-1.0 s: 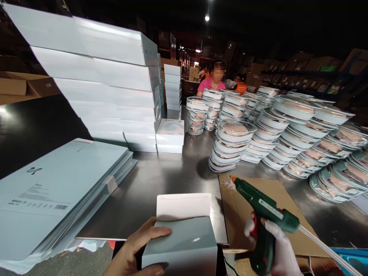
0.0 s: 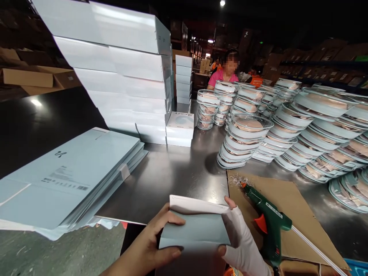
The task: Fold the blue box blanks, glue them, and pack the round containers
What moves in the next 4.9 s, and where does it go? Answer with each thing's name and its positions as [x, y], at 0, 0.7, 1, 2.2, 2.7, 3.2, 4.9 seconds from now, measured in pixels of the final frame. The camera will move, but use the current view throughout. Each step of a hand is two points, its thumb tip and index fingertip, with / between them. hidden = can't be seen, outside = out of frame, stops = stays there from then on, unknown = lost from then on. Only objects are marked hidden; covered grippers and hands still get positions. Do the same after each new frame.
light blue cardboard box: [193, 242] [193, 252] [194, 252] [161, 204] [182, 219] [176, 207] [193, 193]
round clear-lidded container: [251, 126] [251, 126] [251, 126] [268, 111] hidden hidden hidden
left hand: [179, 250]/[182, 225] [174, 254]/[183, 244] [174, 255]/[182, 244] [137, 205]/[153, 178] [164, 226]/[175, 178] [154, 212]/[170, 188] [194, 206]/[195, 179]
right hand: [218, 247]/[219, 198] outside/[207, 229] outside/[202, 238] [298, 104]/[286, 113] unknown

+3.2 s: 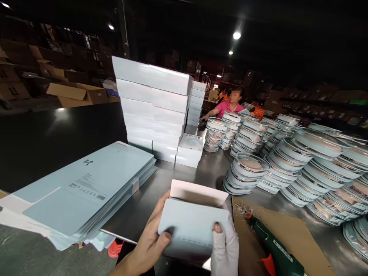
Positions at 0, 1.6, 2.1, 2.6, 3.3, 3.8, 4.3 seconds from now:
green hot glue gun: [276, 249] hidden [273, 240] [264, 240] [269, 240] stops
light blue cardboard box: [194, 226] [205, 215] [199, 223] [195, 221] [194, 221] [208, 210] [194, 137]
left hand: [168, 231]/[181, 208] [203, 231]/[204, 203] [186, 226]/[189, 202] [177, 238]/[187, 210] [179, 230]/[189, 228] [173, 198]/[173, 181] [101, 166]/[102, 159]

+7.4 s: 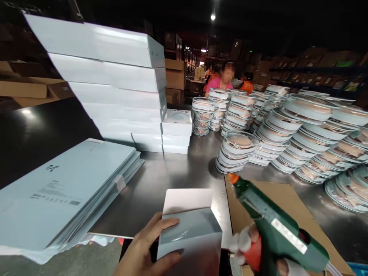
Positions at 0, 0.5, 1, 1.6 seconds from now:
light blue cardboard box: [190, 238] [191, 236] [190, 244] [194, 251]
left hand: [176, 250]/[180, 223] [191, 259]/[189, 227] [171, 260]/[174, 229] [175, 262]/[175, 236]

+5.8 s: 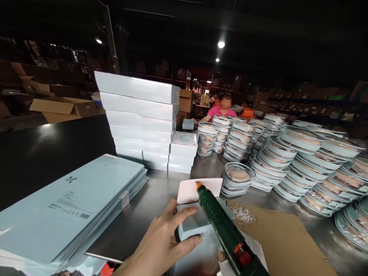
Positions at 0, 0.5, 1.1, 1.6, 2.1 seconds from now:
green hot glue gun: hidden [269, 235] [264, 245] stops
light blue cardboard box: [197, 230] [196, 234] [197, 235] [196, 237] [204, 220]
left hand: [197, 237]/[198, 212] [183, 238]/[188, 210] [180, 253]/[189, 222] [180, 245]/[191, 243] [167, 209]/[166, 194]

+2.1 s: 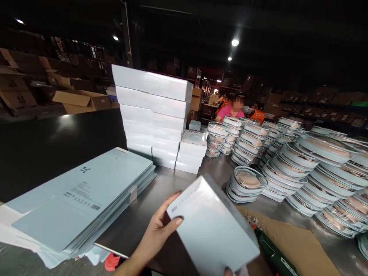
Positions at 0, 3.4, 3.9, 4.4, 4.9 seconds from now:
green hot glue gun: [275, 255] outside hidden hidden hidden
light blue cardboard box: [214, 228] [196, 135] stops
light blue cardboard box: hidden hidden [197, 272] outside [196, 275]

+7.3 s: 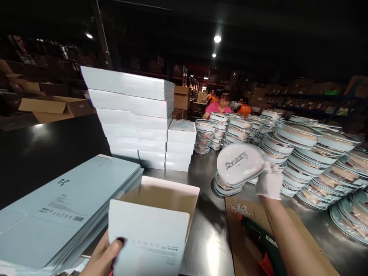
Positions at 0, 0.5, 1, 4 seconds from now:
light blue cardboard box: [151, 234] [188, 239] [184, 234] [187, 240]
round clear-lidded container: [241, 163] [210, 198] [182, 217] hidden
left hand: [124, 232]/[129, 226] [156, 240]/[177, 201] [151, 254]/[169, 221] [164, 254]/[162, 216]
right hand: [254, 159]/[253, 159] [234, 187]/[229, 182] [203, 247]/[200, 208] [213, 255]/[214, 221]

